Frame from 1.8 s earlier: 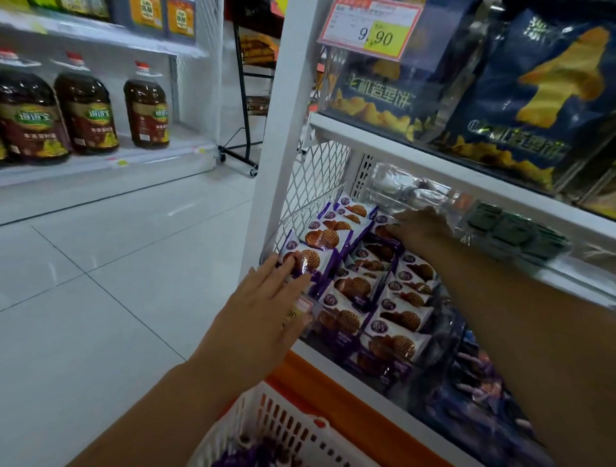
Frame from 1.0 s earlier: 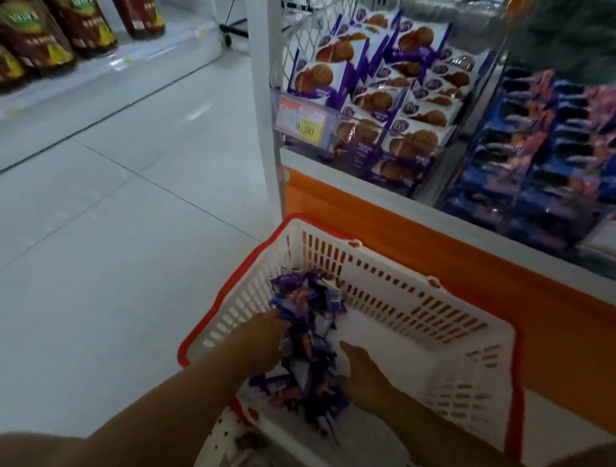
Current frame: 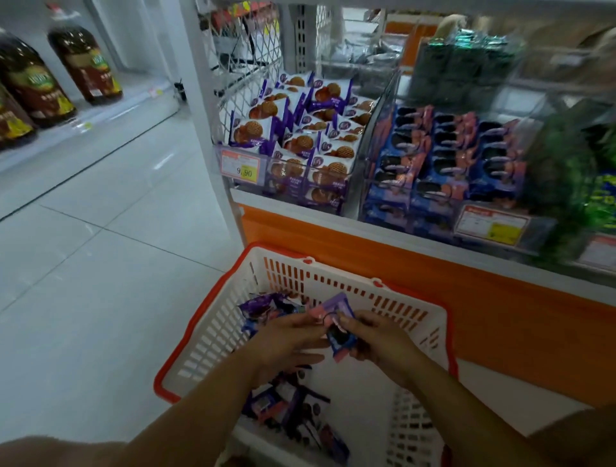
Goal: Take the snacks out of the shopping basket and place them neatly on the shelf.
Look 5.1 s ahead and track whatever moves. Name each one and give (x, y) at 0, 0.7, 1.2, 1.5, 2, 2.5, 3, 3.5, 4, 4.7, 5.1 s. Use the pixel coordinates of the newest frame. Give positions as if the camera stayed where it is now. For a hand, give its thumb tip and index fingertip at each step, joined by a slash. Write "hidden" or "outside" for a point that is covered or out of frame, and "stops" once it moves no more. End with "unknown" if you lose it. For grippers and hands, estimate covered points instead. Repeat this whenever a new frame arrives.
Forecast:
blue and pink cookie packet: (337, 324) (357, 302) (430, 225) (510, 164) (500, 180) stops
purple and white cookie packet: hidden hidden hidden hidden hidden hidden (310, 407) (331, 338) (347, 329) (329, 323) (332, 310)
left hand: (331, 324)/(333, 317) (355, 312)/(354, 299) (412, 232)/(420, 207) (403, 210)/(400, 168) (388, 223)/(397, 178) (291, 328)/(303, 305) (250, 383)/(255, 378) (305, 329)/(311, 354) (333, 311)/(338, 310) (342, 330)/(341, 302) (320, 309)/(327, 298)
right hand: (334, 316)/(331, 325) (365, 312)/(368, 298) (430, 235)/(436, 210) (510, 166)/(519, 140) (498, 183)/(499, 163) (346, 323)/(340, 306) (307, 404)/(315, 402) (335, 330)/(335, 328) (350, 340)/(346, 312) (353, 309)/(344, 307) (348, 312)/(346, 305)

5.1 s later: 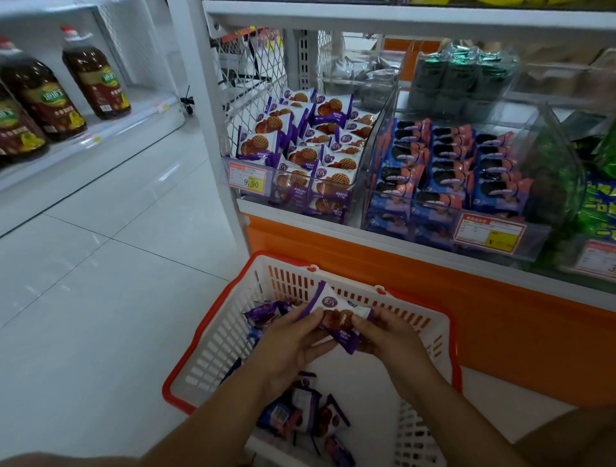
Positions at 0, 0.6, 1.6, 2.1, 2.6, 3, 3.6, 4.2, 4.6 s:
purple and white cookie packet: (336, 316) (314, 205) (330, 111) stops
purple and white cookie packet: (330, 417) (330, 417) (330, 417) (330, 417) (325, 406) (338, 341) (341, 343) (323, 287) (320, 107)
left hand: (324, 315)/(331, 304) (282, 190)/(289, 179) (268, 184)/(265, 162) (285, 399)/(291, 365) (292, 407)/(294, 377) (331, 342)/(328, 329) (335, 330)/(336, 318) (315, 276)/(320, 273) (269, 164)/(263, 133)
right hand: (352, 318)/(350, 310) (318, 187)/(318, 171) (316, 94)/(317, 66) (328, 430)/(335, 398) (325, 401)/(331, 408) (347, 332)/(342, 332) (337, 343)/(343, 312) (329, 283)/(332, 271) (327, 108)/(331, 91)

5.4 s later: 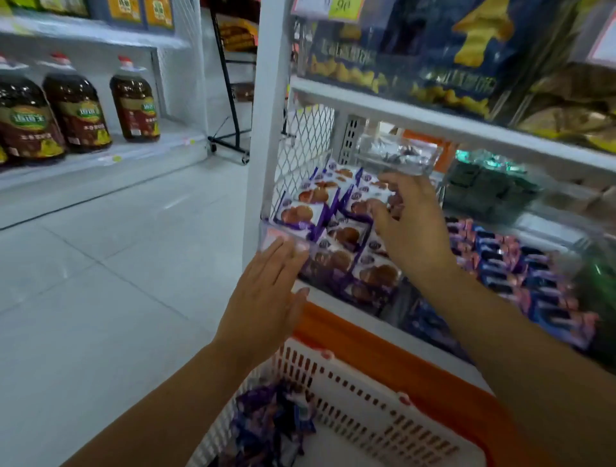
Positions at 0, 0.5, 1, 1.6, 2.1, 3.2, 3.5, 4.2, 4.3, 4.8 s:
blue and pink cookie packet: outside outside outside outside (469, 426) (569, 323) (566, 336) stops
purple and white cookie packet: hidden hidden hidden hidden hidden hidden outside outside outside (334, 463)
left hand: (310, 292)/(307, 259) outside outside outside (452, 428)/(460, 401) (435, 368)/(444, 320) (297, 464)/(311, 428) outside outside (318, 464)/(324, 453)
right hand: (375, 214)/(378, 191) outside outside outside/(382, 456) (482, 435)/(478, 400) (564, 318)/(556, 282) (376, 419)/(362, 405) outside outside outside/(334, 441)

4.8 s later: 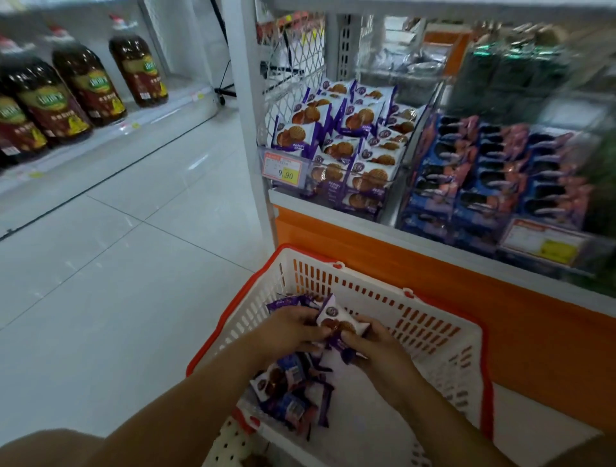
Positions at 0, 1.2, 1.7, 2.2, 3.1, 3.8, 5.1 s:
purple and white cookie packet: (341, 326) (349, 119) (357, 120) stops
purple and white cookie packet: (321, 400) (321, 400) (321, 400) (321, 400) (351, 334) (353, 316) (339, 144)
left hand: (330, 331)/(336, 325) (306, 167)/(299, 137) (301, 205)/(296, 172) (286, 382)/(295, 353) (333, 314)/(338, 323) (346, 313)/(349, 303) (302, 165)/(299, 132)
right hand: (342, 334)/(345, 318) (346, 119)/(361, 105) (362, 120)/(360, 93) (333, 393)/(337, 375) (346, 349)/(349, 337) (360, 316)/(359, 302) (344, 138)/(344, 125)

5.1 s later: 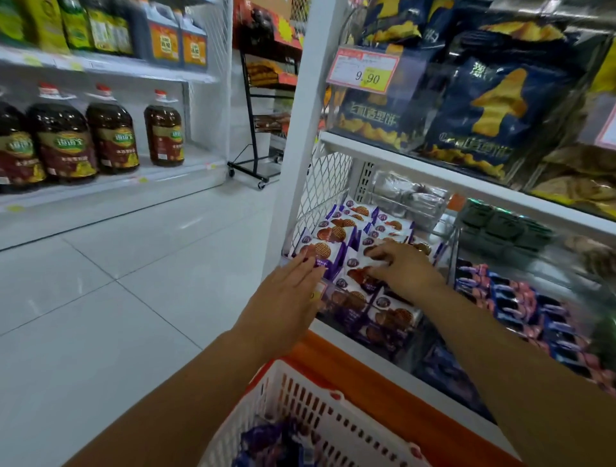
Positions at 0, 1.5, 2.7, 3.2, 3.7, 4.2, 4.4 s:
blue and pink cookie packet: hidden outside (484, 409) (494, 251) (475, 256) stops
left hand: (326, 291)/(328, 256) outside (461, 394)/(463, 372) (459, 312)/(465, 266) (453, 325)/(447, 275) outside outside
right hand: (368, 267)/(367, 252) outside (509, 413)/(514, 382) (497, 253)/(504, 244) (483, 262)/(497, 245) outside outside

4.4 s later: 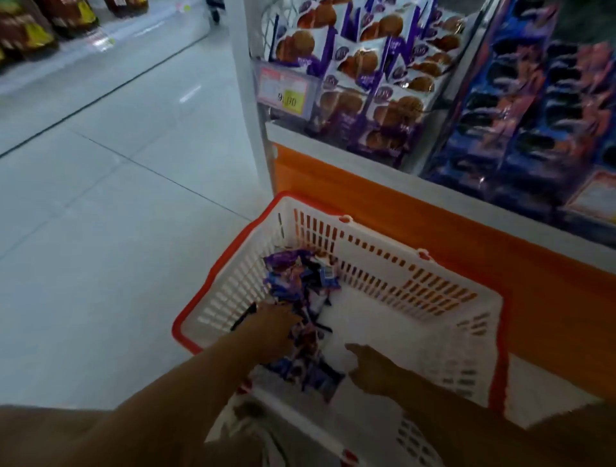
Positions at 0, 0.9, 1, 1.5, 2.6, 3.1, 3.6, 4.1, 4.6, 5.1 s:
blue and pink cookie packet: (324, 379) (353, 313) (354, 302) (380, 294) outside (523, 32) stops
purple and white cookie packet: hidden hidden hidden hidden hidden hidden hidden (314, 262) (317, 258) (349, 257)
left hand: (295, 339)/(300, 311) (342, 296)/(346, 300) (347, 300)/(350, 294) (375, 313)/(374, 291) (477, 92)/(490, 15) (464, 97)/(480, 9) (321, 234)/(331, 203) (288, 302)/(291, 273) (296, 256)/(305, 274) (335, 255)/(341, 246)
right hand: (333, 367)/(351, 337) (354, 328)/(352, 294) (367, 325)/(370, 286) (376, 305)/(379, 287) (608, 25)/outside (514, 39)/(524, 31) (384, 196)/(374, 178) (312, 276)/(320, 245) (326, 267)/(323, 249) (371, 253)/(368, 241)

